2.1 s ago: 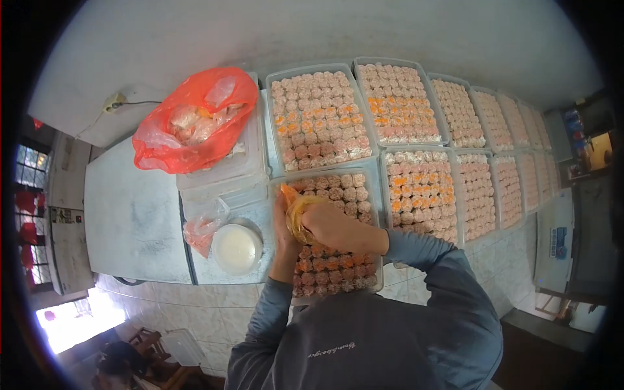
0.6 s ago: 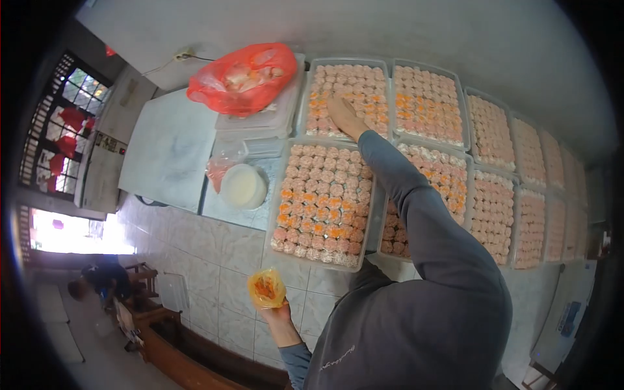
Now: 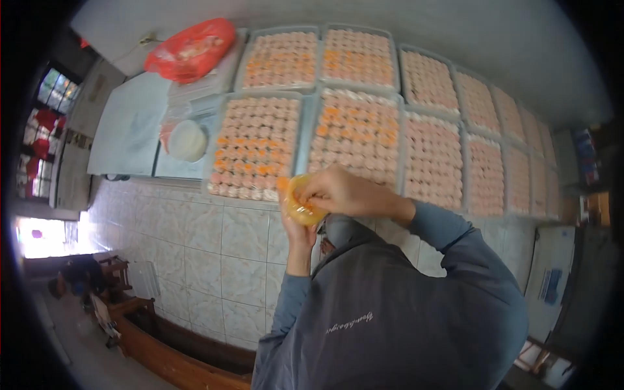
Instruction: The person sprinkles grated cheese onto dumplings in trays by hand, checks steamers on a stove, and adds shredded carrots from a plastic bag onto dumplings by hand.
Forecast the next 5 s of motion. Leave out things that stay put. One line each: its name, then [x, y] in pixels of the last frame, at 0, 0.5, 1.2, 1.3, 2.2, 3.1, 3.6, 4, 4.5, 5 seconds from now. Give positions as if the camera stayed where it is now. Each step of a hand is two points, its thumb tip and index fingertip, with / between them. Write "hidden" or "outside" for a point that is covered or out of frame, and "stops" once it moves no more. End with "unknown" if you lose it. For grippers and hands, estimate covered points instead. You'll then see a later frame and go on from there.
yellowish plastic bag with shredded carrot: [302, 200] [432, 148] [419, 189] [414, 197] [404, 189] [429, 189] [444, 197] [419, 192] [408, 192] [412, 201]
left hand: [279, 195]/[298, 185] [389, 145]/[418, 131] [408, 188]/[411, 172] [404, 197]/[407, 182] [394, 184]/[396, 175] [417, 188]/[424, 176] [432, 197]/[441, 184] [404, 197]/[412, 180] [399, 190]/[399, 179] [402, 199]/[406, 187]
right hand: [313, 207]/[308, 203] [437, 172]/[436, 163] [434, 202]/[430, 202] [429, 210]/[425, 210] [434, 139]/[429, 134] [437, 141]/[437, 139] [457, 212]/[454, 207] [449, 197]/[445, 193] [420, 144]/[419, 144] [457, 147]/[455, 146]

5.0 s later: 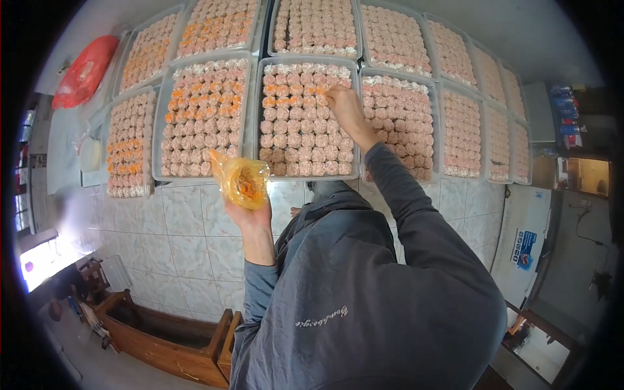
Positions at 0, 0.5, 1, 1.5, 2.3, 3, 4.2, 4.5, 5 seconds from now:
yellowish plastic bag with shredded carrot: [244, 181] [225, 201] [259, 164] [244, 168] [232, 171] [256, 193] [263, 160] [257, 169] [299, 163]
left hand: [226, 181]/[232, 166] [210, 201]/[213, 187] [241, 169]/[250, 150] [218, 170]/[234, 148] [212, 171]/[218, 154] [234, 194]/[243, 175] [241, 161]/[251, 144] [237, 172]/[246, 154] [292, 166]/[308, 147]
right hand: [331, 96]/[329, 96] [322, 96]/[320, 96] [269, 184]/[264, 179] [246, 185]/[244, 172] [280, 120]/[277, 118] [308, 118]/[308, 114] [328, 113]/[328, 113] [300, 113]/[301, 114] [305, 190]/[306, 186]

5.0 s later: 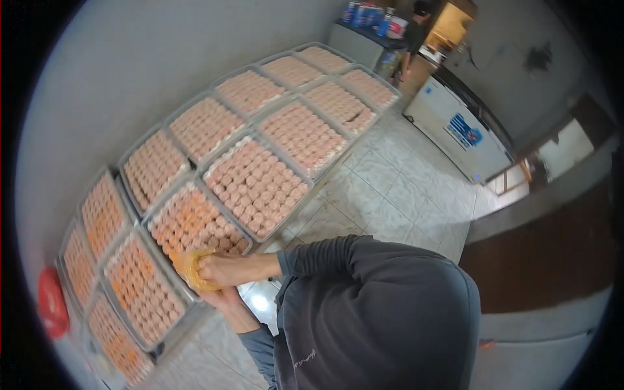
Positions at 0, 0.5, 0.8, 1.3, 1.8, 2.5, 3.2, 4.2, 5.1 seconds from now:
yellowish plastic bag with shredded carrot: [196, 270] [194, 239] [201, 236] [197, 240] [198, 238] [177, 230] [159, 244] [140, 223] [137, 221]
left hand: [193, 276]/[192, 256] [175, 254]/[182, 231] [180, 248]/[187, 225] [176, 251]/[176, 228] [190, 247]/[191, 238] [164, 236]/[166, 224] [145, 249]/[149, 240] [129, 231]/[130, 219] [120, 230]/[126, 216]
right hand: [208, 283]/[208, 279] [208, 259]/[204, 251] [213, 259]/[211, 252] [208, 262]/[208, 257] [205, 261]/[207, 257] [179, 229]/[177, 230] [131, 184]/[129, 185] [157, 152]/[158, 151] [133, 230]/[127, 225]

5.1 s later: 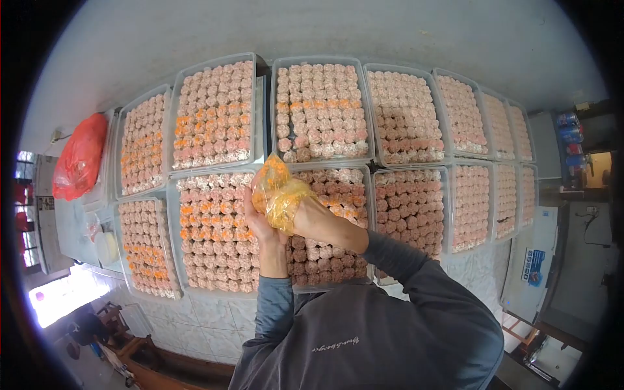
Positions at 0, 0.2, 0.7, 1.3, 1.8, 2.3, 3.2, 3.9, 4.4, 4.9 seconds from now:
yellowish plastic bag with shredded carrot: [281, 197] [282, 193] [250, 185] [271, 186] [273, 178] [320, 199] [303, 272] [312, 185] [299, 164] [297, 168]
left hand: [246, 192]/[266, 174] [248, 190]/[264, 171] [228, 187]/[233, 169] [246, 186]/[253, 170] [250, 184]/[254, 167] [249, 188]/[281, 151] [235, 263]/[271, 210] [287, 182]/[299, 165] [280, 161]/[286, 146] [268, 172]/[277, 153]
right hand: [276, 220]/[269, 206] [284, 215]/[278, 202] [283, 114]/[281, 113] [304, 110]/[305, 112] [335, 102]/[333, 102] [324, 239]/[326, 228] [281, 284]/[275, 261] [324, 216]/[326, 210] [351, 112]/[354, 112] [341, 140]/[337, 130]

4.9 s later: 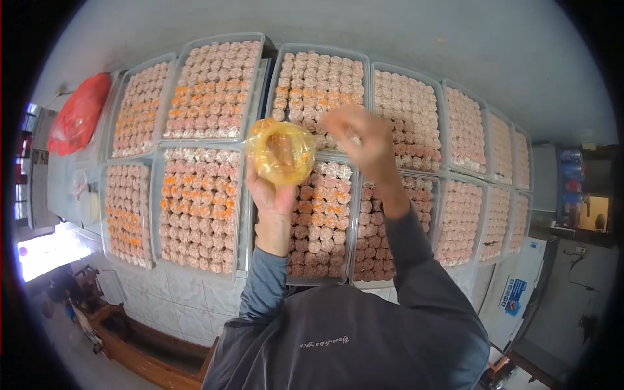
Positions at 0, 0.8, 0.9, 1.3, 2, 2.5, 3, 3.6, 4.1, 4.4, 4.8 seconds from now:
yellowish plastic bag with shredded carrot: [281, 151] [299, 305] [296, 305] [268, 279] [337, 383] [362, 389] hidden hidden hidden hidden hidden
full knotted bag of shredded carrot: hidden hidden hidden hidden hidden hidden hidden hidden [74, 115] [74, 115] [85, 107]
left hand: [251, 151]/[263, 133] [275, 293]/[284, 280] [273, 293]/[280, 281] [254, 285]/[255, 271] [331, 389]/[324, 385] outside outside [227, 370]/[230, 366] [82, 287]/[80, 279] [39, 201]/[39, 198] [67, 137]/[64, 125]
right hand: [329, 128]/[327, 117] [292, 316]/[289, 305] [289, 313]/[285, 305] [309, 197]/[308, 189] [274, 154]/[275, 140] [283, 384]/[275, 382] outside [209, 324]/[210, 316] [85, 284]/[83, 274] [58, 133]/[58, 128] [85, 110]/[90, 102]

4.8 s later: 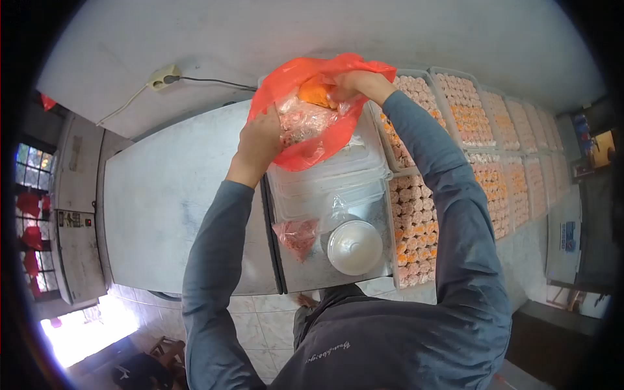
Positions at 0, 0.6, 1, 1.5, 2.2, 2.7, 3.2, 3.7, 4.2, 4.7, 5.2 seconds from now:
full knotted bag of shredded carrot: [317, 93] [307, 94] [307, 93] [283, 104] [209, 281] [235, 296] [239, 275] [228, 262] [229, 260] [236, 263] [232, 269]
left hand: [286, 131]/[276, 108] [277, 139]/[257, 90] [272, 127]/[255, 87] [284, 127]/[268, 80] [184, 275]/[187, 261] [212, 292]/[210, 282] [228, 283]/[231, 280] [228, 275]/[232, 270] [230, 270]/[234, 266] [238, 278]/[236, 266] [236, 283]/[231, 279]
right hand: [332, 96]/[328, 88] [300, 99]/[298, 91] [308, 96]/[307, 87] [306, 88]/[290, 89] [218, 290]/[215, 270] [246, 291]/[235, 276] [250, 274]/[247, 269] [232, 282]/[231, 272] [236, 273]/[237, 270] [239, 276]/[242, 271] [239, 277]/[240, 274]

